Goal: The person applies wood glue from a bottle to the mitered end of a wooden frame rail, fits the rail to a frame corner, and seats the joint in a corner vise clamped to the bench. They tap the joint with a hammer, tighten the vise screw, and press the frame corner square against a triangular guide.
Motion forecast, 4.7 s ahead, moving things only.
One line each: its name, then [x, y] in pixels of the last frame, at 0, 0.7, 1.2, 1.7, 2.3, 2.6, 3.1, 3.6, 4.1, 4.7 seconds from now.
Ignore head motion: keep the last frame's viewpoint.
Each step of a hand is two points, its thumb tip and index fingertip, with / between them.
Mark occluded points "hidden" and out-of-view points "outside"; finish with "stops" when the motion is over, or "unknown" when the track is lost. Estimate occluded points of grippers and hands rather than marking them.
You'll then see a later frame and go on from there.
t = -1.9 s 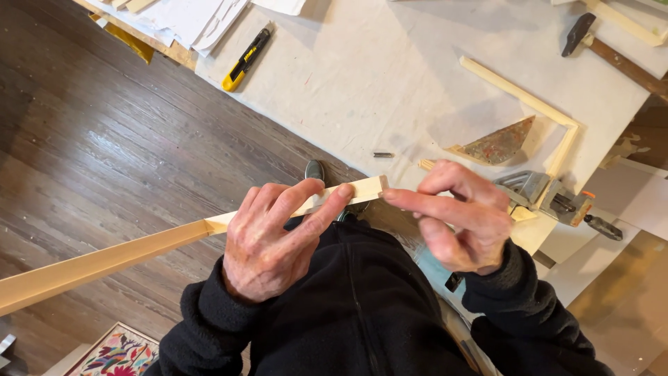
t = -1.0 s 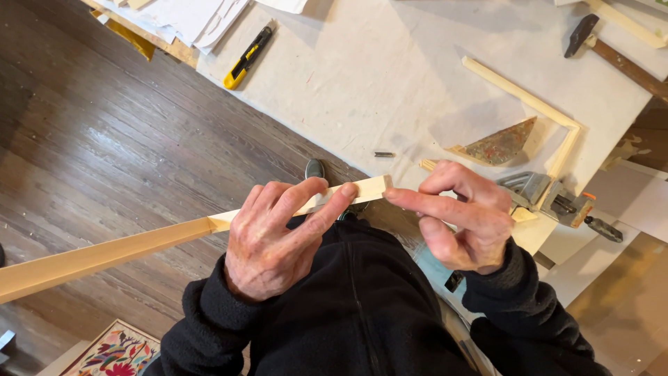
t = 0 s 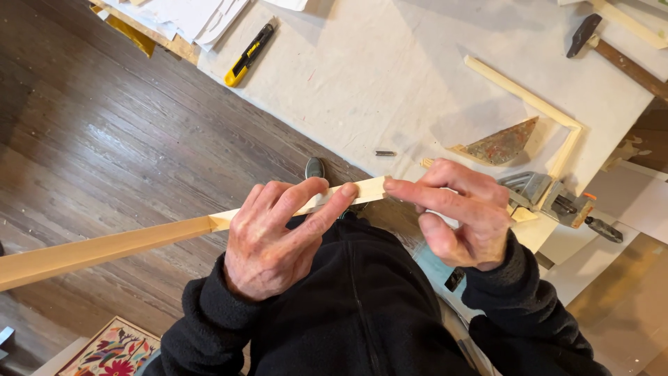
L-shaped wooden frame half: [195, 227] [195, 224] [195, 223] [196, 222] [197, 223] [199, 225] [193, 227] [169, 216] [104, 245] [193, 168]
left hand: [315, 225]/[349, 185] [312, 223]/[348, 185] [315, 222]/[349, 183] [316, 222]/[350, 183] [314, 224]/[350, 185] [314, 226]/[350, 187] [309, 223]/[346, 186] [279, 220]/[315, 183] [198, 220]/[227, 197] [222, 217]/[224, 190]
right hand: [429, 211]/[397, 179] [441, 217]/[413, 172] [429, 227]/[400, 182] [435, 234]/[408, 184] [441, 236]/[410, 185] [424, 240]/[396, 192] [408, 242]/[402, 178] [464, 272]/[402, 210] [346, 188]/[354, 171] [329, 247]/[343, 221]

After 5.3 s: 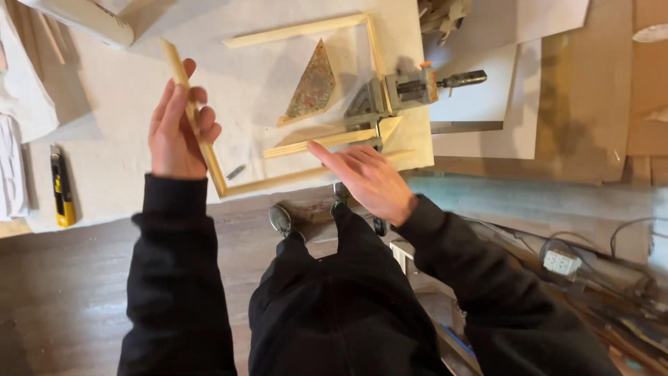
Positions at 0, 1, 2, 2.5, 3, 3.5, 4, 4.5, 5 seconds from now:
L-shaped wooden frame half: [238, 191] [282, 137] [310, 112] stops
left hand: [177, 87]/[186, 59] [265, 99]/[253, 80] [114, 319]/[129, 191] [97, 357]/[73, 230] [76, 346]/[75, 222] [99, 308]/[111, 201] [114, 285]/[143, 188] [94, 297]/[133, 186] [112, 331]/[131, 209]
right hand: [342, 171]/[315, 139] [344, 142]/[338, 109] [266, 275]/[219, 220] [249, 304]/[202, 257] [236, 304]/[194, 254] [239, 299]/[202, 249] [271, 277]/[237, 266] [289, 259]/[236, 258] [281, 315]/[246, 263]

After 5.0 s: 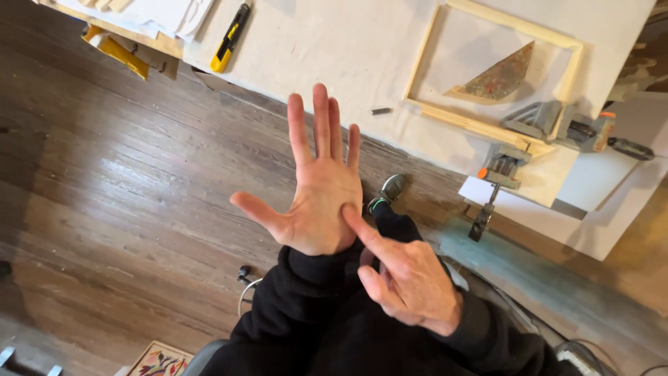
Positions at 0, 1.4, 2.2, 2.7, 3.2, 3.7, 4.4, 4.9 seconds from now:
L-shaped wooden frame half: [417, 102] [417, 102] [417, 102] [417, 102] [417, 102] [417, 102] [443, 68] [447, 64]
L-shaped wooden frame half: [565, 41] [565, 41] [565, 41] [565, 41] outside [663, 30] stops
paint-spattered triangular guide: [499, 78] [499, 78] [552, 51] [547, 69] [577, 75] [561, 83] [567, 88] [565, 89]
short mitered wooden block: [484, 128] [484, 128] [484, 128] [484, 128] [484, 128] [484, 128] [524, 100] [527, 97]
left hand: [234, 204]/[295, 104] [282, 172]/[351, 95] [502, 72]/[513, 56] [524, 66]/[534, 49] [553, 79]/[566, 58] [542, 83]/[553, 65] [470, 108]/[486, 99] [472, 111]/[488, 99]
right hand: [366, 267]/[350, 205] [523, 261]/[505, 262] [635, 96]/[632, 99] [563, 76]/[578, 68] [566, 73]/[581, 64] [581, 65]/[595, 56] [553, 105]/[561, 73] [554, 102]/[562, 70]

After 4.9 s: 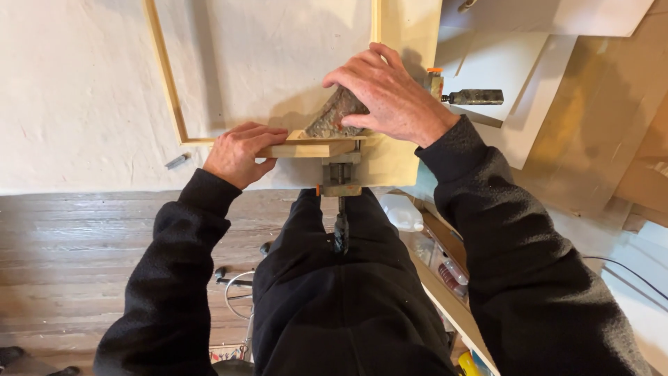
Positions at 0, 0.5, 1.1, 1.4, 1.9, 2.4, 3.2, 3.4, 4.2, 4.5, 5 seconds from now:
L-shaped wooden frame half: [200, 141] [202, 142] [203, 140] [202, 138] [208, 138] [174, 124] stops
paint-spattered triangular guide: [341, 112] [343, 114] [354, 106] [347, 113] [350, 110] [345, 96] [321, 88] stops
short mitered wooden block: [297, 149] [299, 150] [305, 145] [303, 147] [303, 146] [305, 138] [287, 138] [289, 132] stops
dark vise screw handle: [341, 234] [341, 234] [341, 234] [341, 234] [341, 234] [341, 234] [311, 227] stops
left hand: [275, 159]/[284, 138] [277, 159]/[289, 134] [277, 158]/[291, 134] [277, 156]/[291, 133] [283, 157]/[282, 140] [292, 148]/[308, 140] [300, 151]/[316, 140] [303, 147]/[321, 137] [308, 147]/[322, 140] stops
right hand: [342, 127]/[330, 86] [346, 130]/[334, 89] [354, 114]/[342, 79] [351, 123]/[340, 91] [356, 116]/[347, 90] [368, 82]/[362, 77] [302, 235]/[320, 209] [303, 231]/[322, 212] [307, 231]/[320, 222] [324, 221]/[308, 217] [325, 228]/[300, 220]

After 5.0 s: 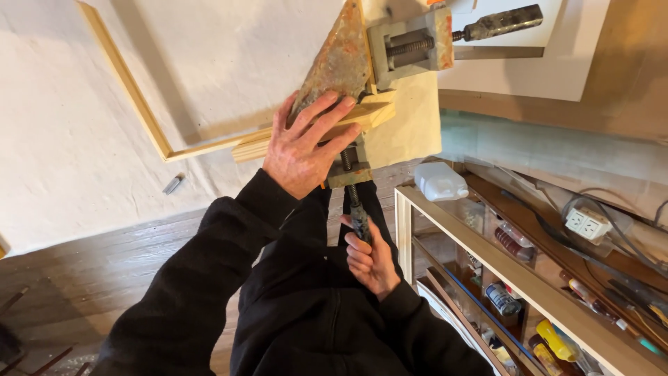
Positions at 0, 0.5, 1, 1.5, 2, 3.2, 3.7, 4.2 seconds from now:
L-shaped wooden frame half: [368, 52] [368, 52] [368, 52] [368, 52] outside outside outside outside
short mitered wooden block: [314, 128] [313, 127] [313, 128] [263, 139] stops
dark vise screw handle: [360, 225] [363, 221] [361, 223] [342, 217] stops
left hand: [338, 141]/[354, 126] [335, 137]/[351, 124] [336, 136]/[354, 122] [346, 139]/[358, 109] [348, 141]/[354, 95] [348, 135]/[352, 104] stops
right hand: [374, 221]/[344, 217] [366, 229]/[366, 209] [372, 214]/[349, 220] [411, 114]/[403, 98] outside outside unknown

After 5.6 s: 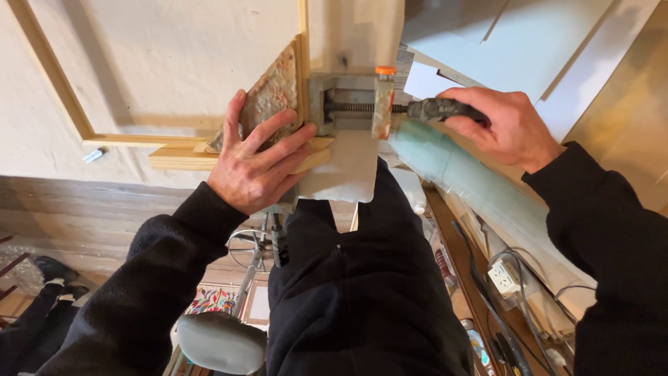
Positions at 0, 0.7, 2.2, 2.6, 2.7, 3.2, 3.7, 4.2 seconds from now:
dark vise screw handle: [280, 245] [280, 245] [296, 263] [307, 242] [296, 257] hidden hidden hidden
dark vise screw handle: [451, 109] [444, 110] [432, 173] [432, 173] [432, 173] [432, 173] [432, 173] hidden
left hand: [301, 169]/[304, 150] [300, 169]/[305, 147] [306, 194]/[313, 150] [304, 185]/[312, 149] [300, 181]/[309, 145] [282, 185]/[297, 159] [168, 183]/[181, 163] [176, 183]/[189, 166]
right hand: [451, 120]/[446, 101] [449, 122]/[447, 100] [325, 254]/[298, 254] [293, 242]/[292, 241] [285, 244]/[302, 240] [235, 221]/[307, 203] [241, 214]/[305, 191] [246, 217]/[294, 198]

